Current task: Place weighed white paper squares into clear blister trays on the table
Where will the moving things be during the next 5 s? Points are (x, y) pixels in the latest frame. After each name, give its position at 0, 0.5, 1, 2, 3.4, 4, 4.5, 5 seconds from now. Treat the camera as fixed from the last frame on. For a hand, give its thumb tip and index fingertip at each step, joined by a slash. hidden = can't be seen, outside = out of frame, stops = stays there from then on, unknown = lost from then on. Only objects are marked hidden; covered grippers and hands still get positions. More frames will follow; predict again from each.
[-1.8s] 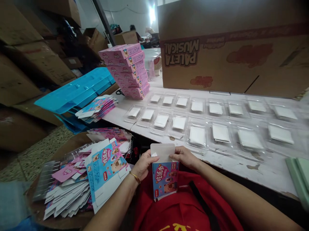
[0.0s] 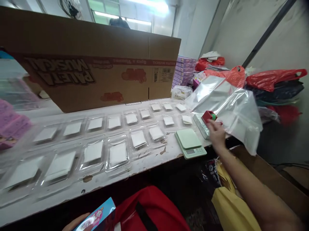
clear blister tray with white paper: (138, 139) (138, 139) (138, 139) (138, 139) (146, 143) (111, 218) (116, 205) hidden

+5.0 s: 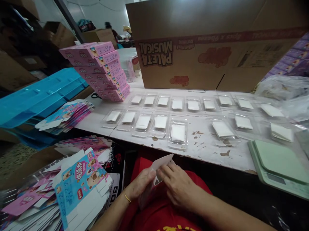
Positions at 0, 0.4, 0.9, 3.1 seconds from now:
right hand: (170, 186)/(158, 173) (158, 164)/(155, 164) (154, 160)/(148, 159) outside

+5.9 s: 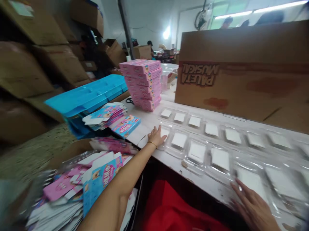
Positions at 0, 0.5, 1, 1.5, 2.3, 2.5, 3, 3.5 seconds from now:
blue and pink printed carton: (102, 180) (111, 197) (130, 199) outside (178, 216) (181, 228) (187, 226) (193, 225)
clear blister tray with white paper: (251, 183) (255, 184) (258, 185) stops
left hand: (167, 135)/(161, 125) (97, 195)/(90, 191) (108, 205)/(109, 189) (188, 221)/(189, 200) (173, 208)/(175, 199) (163, 184)/(177, 183) (184, 199)/(185, 181) (186, 191)/(189, 184)
right hand: (238, 200)/(234, 186) (217, 214)/(210, 200) outside (208, 228)/outside (192, 174)/(190, 182) (190, 185)/(189, 189) (192, 196)/(185, 188) (199, 193)/(188, 185)

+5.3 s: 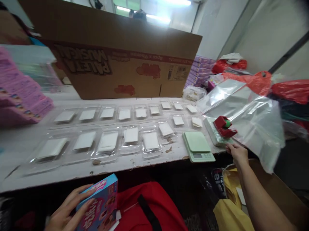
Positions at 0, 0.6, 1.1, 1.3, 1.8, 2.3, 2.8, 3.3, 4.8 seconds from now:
blue and pink printed carton: hidden outside outside (76, 228) outside (86, 207) (89, 206) (96, 216) outside
clear blister tray with white paper: (151, 141) (151, 141) (151, 141) (151, 141) (151, 141) (153, 144) (132, 194) (117, 193) hidden

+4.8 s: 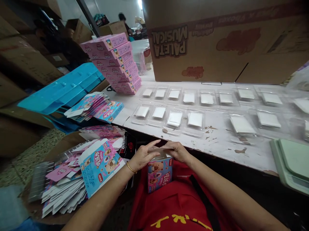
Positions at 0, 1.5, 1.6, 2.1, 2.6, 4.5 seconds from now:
blue and pink printed carton: (160, 171) (160, 171) (160, 171) (159, 171) (160, 172) (165, 167)
left hand: (159, 153)/(161, 142) (157, 153)/(159, 151) (157, 153)/(159, 151) (155, 153)/(159, 151) (160, 158)/(166, 153) (161, 155)/(167, 151)
right hand: (165, 151)/(160, 149) (167, 152)/(160, 147) (167, 151)/(161, 148) (166, 153)/(160, 150) (172, 160)/(166, 152) outside

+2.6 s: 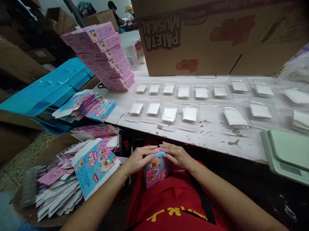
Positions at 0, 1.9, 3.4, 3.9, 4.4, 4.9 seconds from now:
blue and pink printed carton: (156, 168) (161, 163) (99, 109) (96, 108) stops
blue and pink printed carton: (95, 166) (95, 166) (95, 166) (95, 166) (87, 179) (138, 176)
left hand: (154, 155)/(161, 150) (155, 152)/(161, 148) (84, 104)/(85, 102) (81, 118)/(73, 114) (66, 180)/(68, 179) (131, 168)/(135, 169)
right hand: (167, 156)/(160, 149) (298, 159)/(296, 158) (185, 143)/(182, 140) unknown

